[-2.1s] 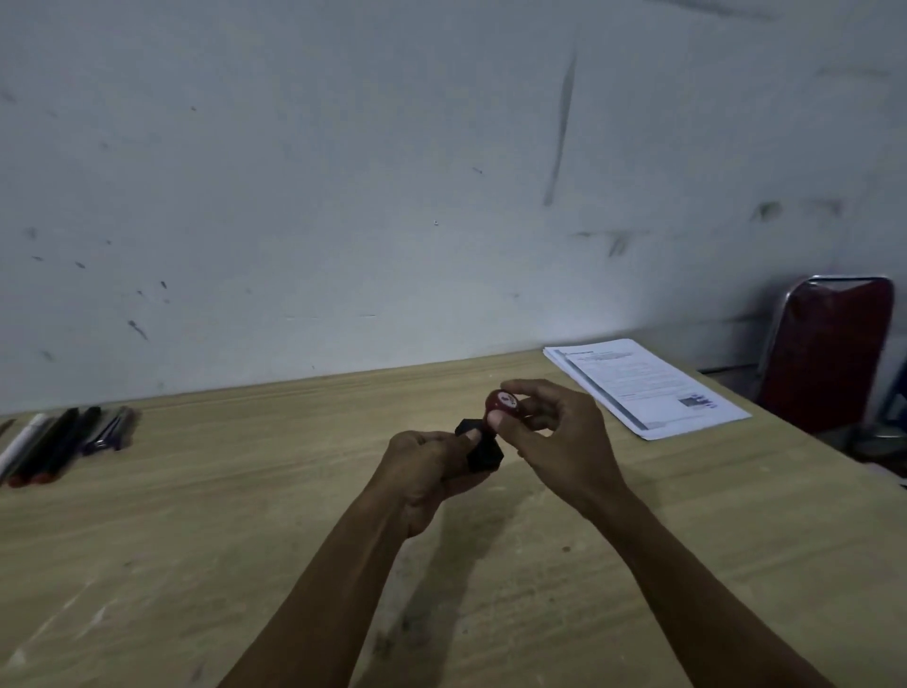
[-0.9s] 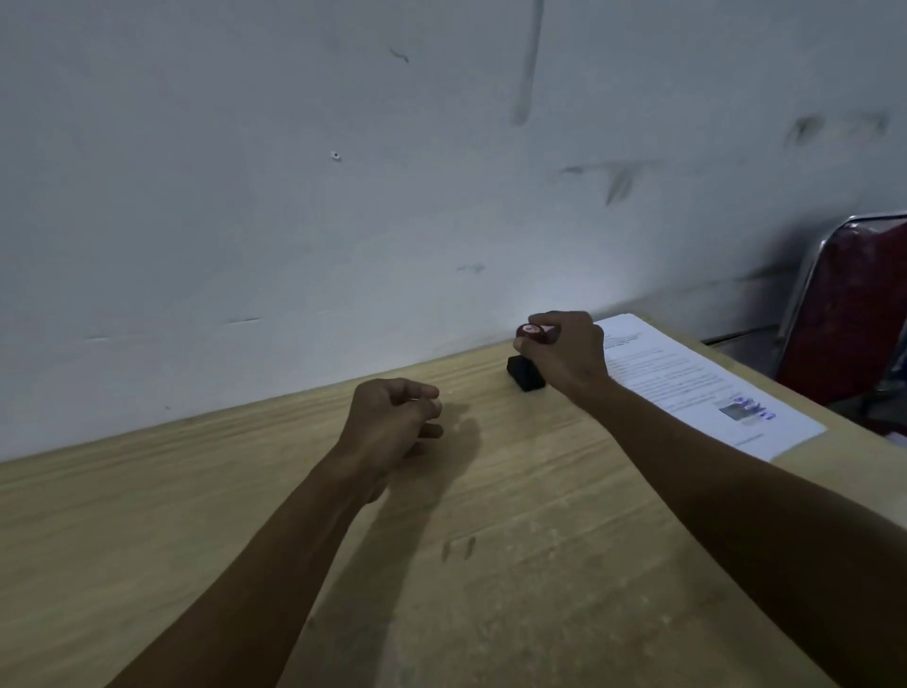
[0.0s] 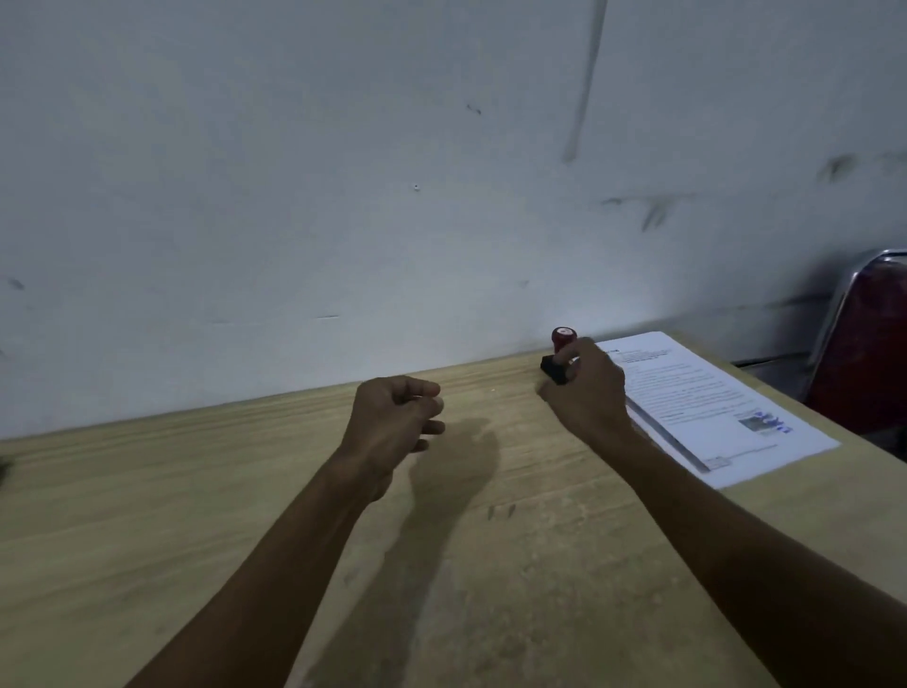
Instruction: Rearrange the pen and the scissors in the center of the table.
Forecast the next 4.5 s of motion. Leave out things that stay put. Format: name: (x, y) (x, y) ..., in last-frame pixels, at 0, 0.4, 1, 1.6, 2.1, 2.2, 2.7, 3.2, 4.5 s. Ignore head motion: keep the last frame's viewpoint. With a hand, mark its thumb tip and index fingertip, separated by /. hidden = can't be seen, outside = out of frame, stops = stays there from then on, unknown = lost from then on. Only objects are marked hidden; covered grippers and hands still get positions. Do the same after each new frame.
silver and purple stapler: outside outside outside outside outside outside (39, 526) (278, 613) (507, 592)
black marker with orange end: outside outside outside outside outside outside outside (120, 622) (432, 665)
left hand: (437, 403)/(440, 396) (270, 477)/(278, 463) outside outside outside outside outside (113, 650)/outside outside/(407, 666)
right hand: (541, 386)/(554, 365) (386, 483)/(389, 482) outside outside outside outside (21, 489)/(43, 514) (248, 576)/(278, 592) (495, 607)/(522, 599)

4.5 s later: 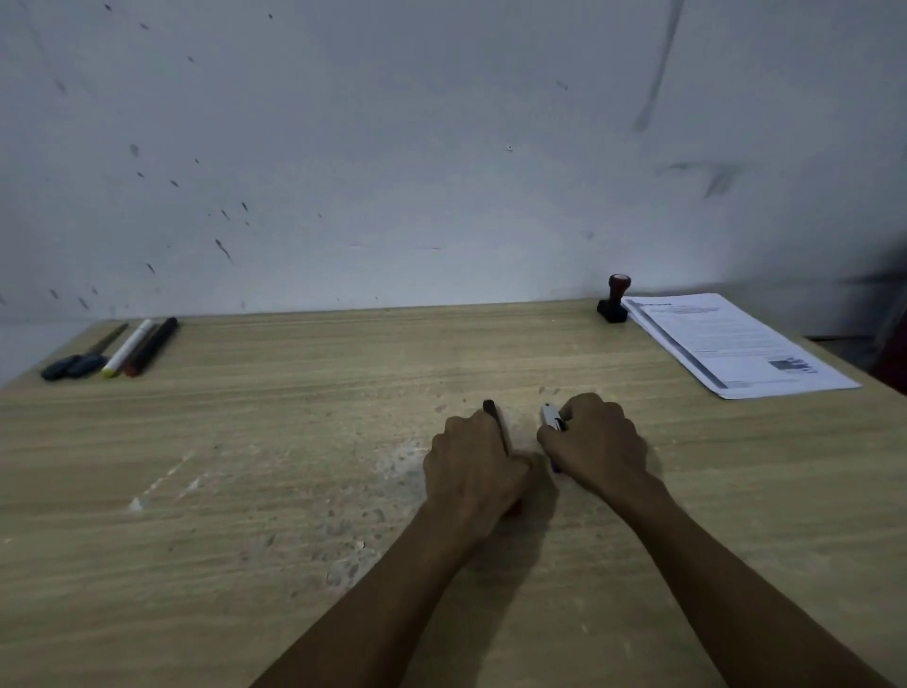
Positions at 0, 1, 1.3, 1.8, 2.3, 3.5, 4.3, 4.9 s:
silver and purple stapler: (553, 421) (568, 434) stops
black marker with orange end: (502, 436) (472, 445) stops
black marker with red end: (152, 346) (152, 346) (152, 346) (152, 346) (155, 350) (412, 451) (431, 454) (405, 450)
white marker with yellow end: (128, 348) (128, 348) (128, 348) (128, 348) (127, 342) (362, 455) (396, 465) (407, 459)
left hand: (525, 453)/(486, 435) (288, 398)/(283, 416) (140, 389)/(145, 403) (87, 340)/(88, 354) (137, 331)/(105, 326) (366, 443)/(335, 447) (404, 446)/(366, 434) (342, 412)/(318, 434)
right hand: (543, 425)/(562, 426) (336, 403)/(348, 394) (205, 413)/(218, 406) (141, 358)/(152, 349) (133, 335)/(145, 328) (398, 446)/(427, 438) (412, 451)/(452, 441) (356, 423)/(384, 413)

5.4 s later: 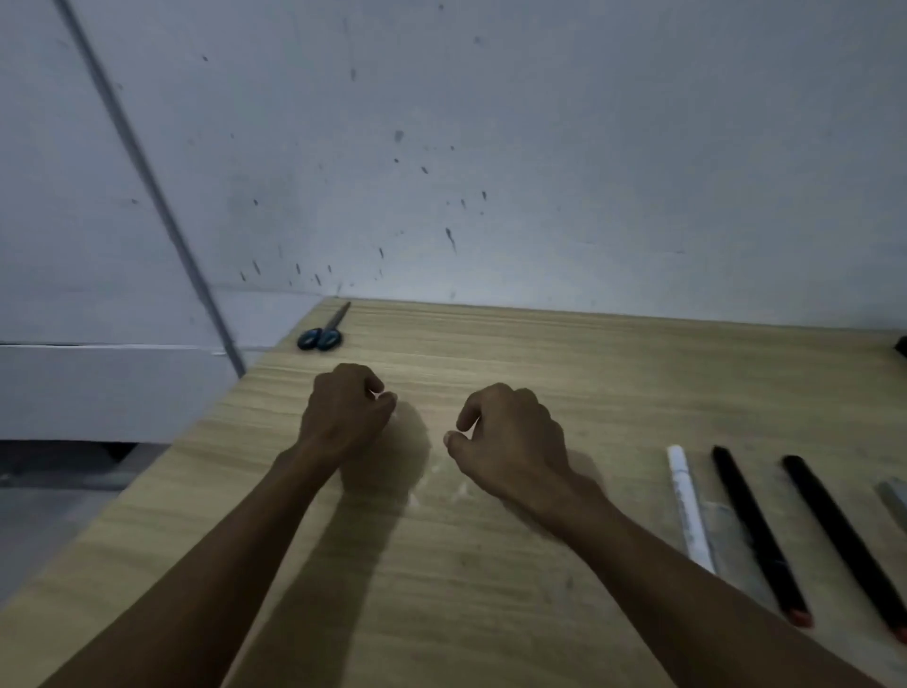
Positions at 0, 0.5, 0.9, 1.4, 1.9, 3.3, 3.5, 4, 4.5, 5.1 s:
black marker with orange end: (848, 543) (848, 543) (848, 543) (848, 543) (848, 543) (848, 543) (848, 543) (848, 543) (869, 548) (872, 557)
black marker with red end: (760, 533) (760, 533) (760, 533) (760, 533) (760, 533) (745, 533) (738, 527) (733, 522) (734, 530) (734, 530)
white marker with yellow end: (690, 514) (690, 514) (690, 514) (690, 514) (690, 514) (659, 493) (643, 447) (653, 450) (663, 516) (669, 522)
scissors with dark blue handles: (326, 331) (326, 327) (339, 331) (479, 419) (609, 512) (653, 601) (653, 601) (653, 601) (653, 601) hidden
left hand: (393, 394)/(381, 390) (343, 336)/(326, 312) (353, 344)/(348, 340) (514, 445)/(502, 417) (620, 532)/(600, 506) (700, 499)/(668, 483) (674, 505)/(660, 490) (674, 494)/(660, 485) (699, 483)/(664, 491) (674, 474)/(621, 459)
right hand: (446, 429)/(460, 419) (391, 387)/(405, 382) (409, 387)/(425, 380) (529, 451)/(541, 447) (708, 528)/(715, 515) (717, 532)/(740, 516) (722, 534)/(737, 515) (720, 531)/(737, 521) (839, 544)/(848, 520) (852, 576)/(860, 541)

